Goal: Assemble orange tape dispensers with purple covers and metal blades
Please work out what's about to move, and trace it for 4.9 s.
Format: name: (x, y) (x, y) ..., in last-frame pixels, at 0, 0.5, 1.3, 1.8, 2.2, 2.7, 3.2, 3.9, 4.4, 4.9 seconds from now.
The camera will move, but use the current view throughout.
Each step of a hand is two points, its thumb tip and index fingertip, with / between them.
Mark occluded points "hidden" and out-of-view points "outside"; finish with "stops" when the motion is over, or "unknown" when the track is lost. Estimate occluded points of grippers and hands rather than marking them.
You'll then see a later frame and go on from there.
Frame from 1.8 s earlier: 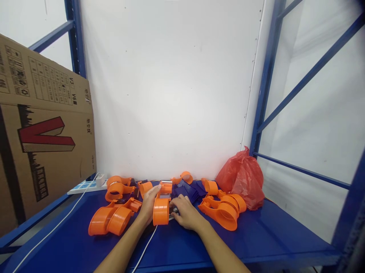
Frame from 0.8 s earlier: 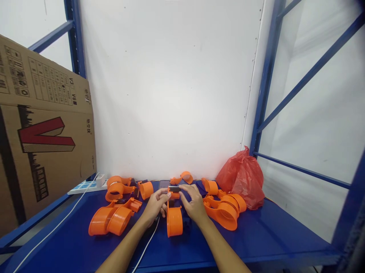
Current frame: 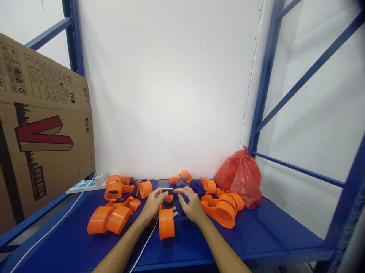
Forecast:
left hand: (169, 191)/(169, 194) (169, 192)/(168, 194) (169, 192)/(167, 193) (168, 197)/(168, 194) (168, 197)/(168, 193) (168, 197)/(168, 194) stops
right hand: (179, 194)/(174, 191) (180, 194)/(173, 192) (185, 211)/(183, 208) (184, 209)/(181, 210) (182, 211)/(185, 209) (183, 207)/(182, 206) (178, 216)/(173, 204) (185, 216)/(180, 209) (180, 198)/(179, 193) (178, 191)/(180, 189)

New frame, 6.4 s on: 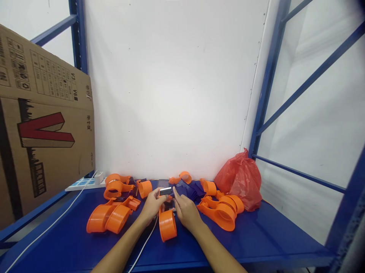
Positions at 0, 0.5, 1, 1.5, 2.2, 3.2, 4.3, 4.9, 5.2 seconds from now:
orange tape dispenser: (167, 219) (167, 228) (165, 224) (164, 224) (163, 208) (163, 212) (172, 202) stops
purple plastic cover: hidden hidden hidden hidden (181, 196) (177, 198) (173, 190) stops
left hand: (169, 195)/(168, 194) (175, 200)/(175, 190) (173, 196)/(176, 193) (174, 197)/(174, 193) (159, 181)/(167, 190) (161, 183)/(172, 190) (164, 189)/(162, 182) stops
right hand: (175, 200)/(171, 187) (178, 193)/(172, 188) (174, 192)/(177, 193) (173, 193)/(173, 191) (187, 198)/(183, 192) (183, 184)/(172, 185) (174, 195)/(173, 185) stops

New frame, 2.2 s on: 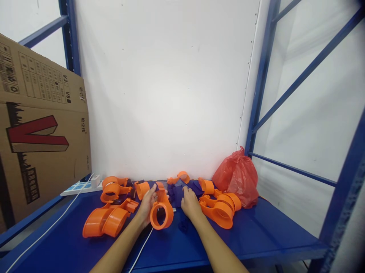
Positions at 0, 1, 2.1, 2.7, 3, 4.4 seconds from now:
orange tape dispenser: (161, 209) (161, 212) (170, 203) (170, 202) (170, 203) (164, 193)
purple plastic cover: (180, 196) (175, 198) (171, 191) (171, 190) (171, 191) (171, 195)
left hand: (156, 182)/(165, 190) (158, 184)/(170, 190) (162, 190)/(159, 183) stops
right hand: (186, 198)/(182, 191) (180, 184)/(170, 185) (172, 196)/(170, 186) (173, 196)/(171, 186) (173, 195)/(171, 186) (171, 202)/(172, 185)

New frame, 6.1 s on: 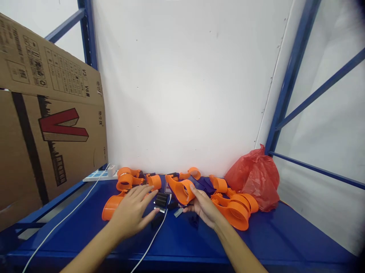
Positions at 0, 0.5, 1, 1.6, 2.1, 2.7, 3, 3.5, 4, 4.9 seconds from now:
orange tape dispenser: (181, 190) (158, 203) (139, 215) (136, 209) stops
orange tape dispenser: (129, 203) (126, 192) (164, 179) (184, 195) (174, 195) (168, 192) (168, 192) (169, 193) (169, 193) (172, 198)
metal blade: hidden hidden (182, 204) (182, 204) (182, 204) (182, 204) (182, 204) (186, 199) (183, 201) (187, 190)
left hand: (156, 209)/(159, 192) (139, 188)/(137, 183) (170, 184)/(167, 176) (194, 204)/(194, 187) (171, 179)/(173, 180) (167, 175)/(168, 179) (166, 176)/(168, 181) (167, 176)/(168, 181) (168, 177)/(168, 181) (171, 178)/(172, 186)
right hand: (190, 183)/(182, 193) (171, 193)/(161, 201) (141, 206)/(135, 208) (186, 171)/(185, 176) (180, 171)/(176, 174) (185, 206)/(183, 206) (185, 205)/(185, 206) (187, 199)/(185, 201) (183, 199)/(184, 201) (187, 188)/(191, 193)

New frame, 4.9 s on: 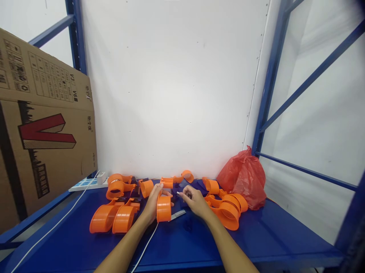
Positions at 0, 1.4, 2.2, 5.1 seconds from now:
orange tape dispenser: (164, 203) (172, 213) (172, 212) (168, 206)
metal blade: (180, 194) (181, 185) (173, 183) (168, 180)
left hand: (163, 182)/(165, 190) (171, 189)/(173, 191) (170, 189)/(174, 187) (168, 186)/(168, 186)
right hand: (180, 192)/(184, 197) (183, 186)/(182, 183) (181, 191)/(175, 185) (183, 186)/(180, 182)

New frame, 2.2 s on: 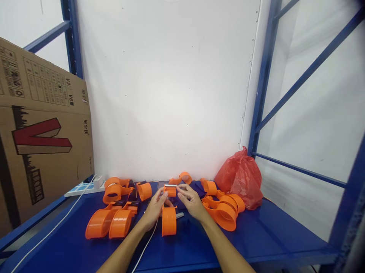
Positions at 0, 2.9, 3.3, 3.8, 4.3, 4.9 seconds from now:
metal blade: (171, 185) (165, 182) (171, 186) (165, 188) stops
black roller: hidden (178, 183) (173, 189) (165, 190) (162, 189) (164, 191)
right hand: (178, 193)/(173, 187) (180, 188)/(178, 184) (177, 193)/(174, 188) (177, 196)/(171, 186) (173, 206)/(174, 203) (176, 193)/(177, 187)

